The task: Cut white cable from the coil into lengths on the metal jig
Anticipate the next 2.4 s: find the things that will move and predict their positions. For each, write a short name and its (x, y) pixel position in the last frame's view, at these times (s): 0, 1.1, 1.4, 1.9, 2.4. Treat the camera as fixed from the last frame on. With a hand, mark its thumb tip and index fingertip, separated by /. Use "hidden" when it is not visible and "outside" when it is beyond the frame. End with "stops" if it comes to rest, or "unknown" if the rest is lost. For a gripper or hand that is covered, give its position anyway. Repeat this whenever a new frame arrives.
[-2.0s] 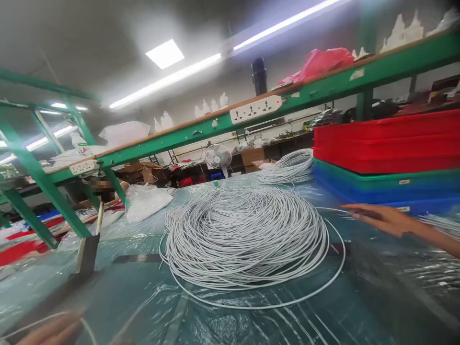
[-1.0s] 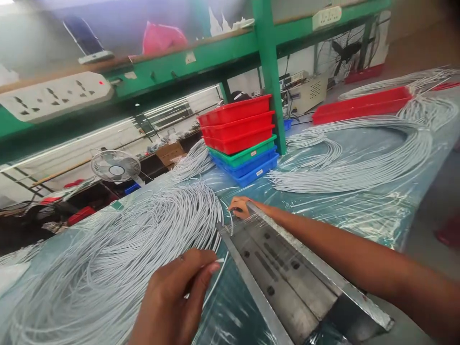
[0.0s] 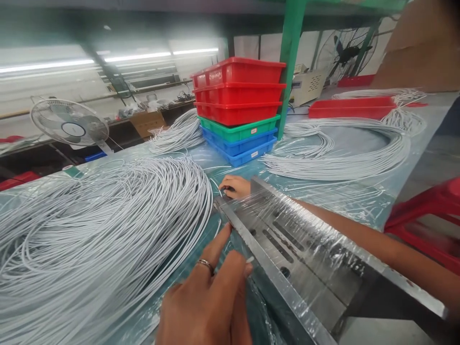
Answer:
white cable length: (249, 260) (251, 259) (253, 258) outside outside
left hand: (227, 270)/(241, 274) (228, 272)/(248, 268) (229, 272)/(249, 266) (241, 273)/(248, 267) (247, 282)/(251, 266)

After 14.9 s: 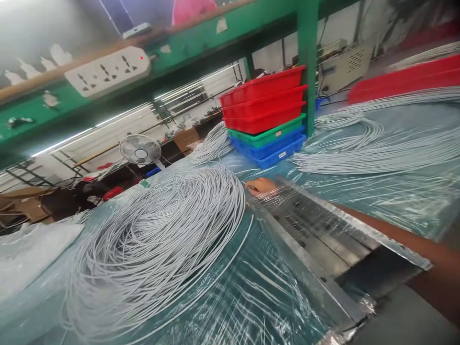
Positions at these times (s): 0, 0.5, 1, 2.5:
white cable length: hidden (261, 233) (272, 236) (273, 236)

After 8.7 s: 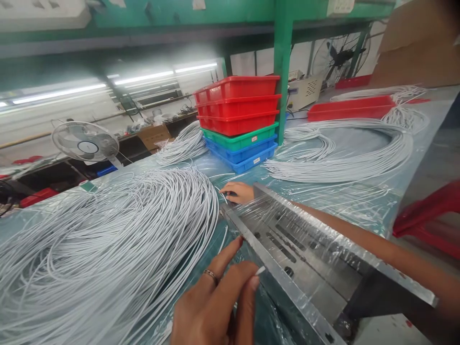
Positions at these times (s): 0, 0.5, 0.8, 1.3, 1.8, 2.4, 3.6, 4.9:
white cable length: hidden (261, 268) (261, 269) (262, 270) (264, 269) outside outside outside

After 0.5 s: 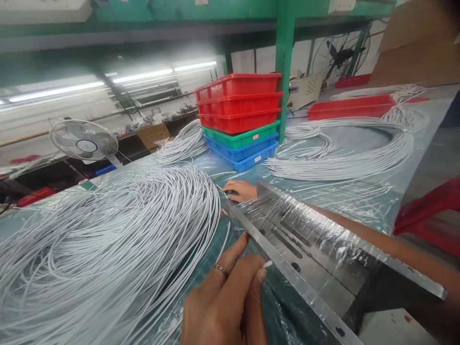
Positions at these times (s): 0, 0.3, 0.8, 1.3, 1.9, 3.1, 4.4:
white cable length: (267, 265) (268, 265) (269, 267) (270, 265) outside outside outside

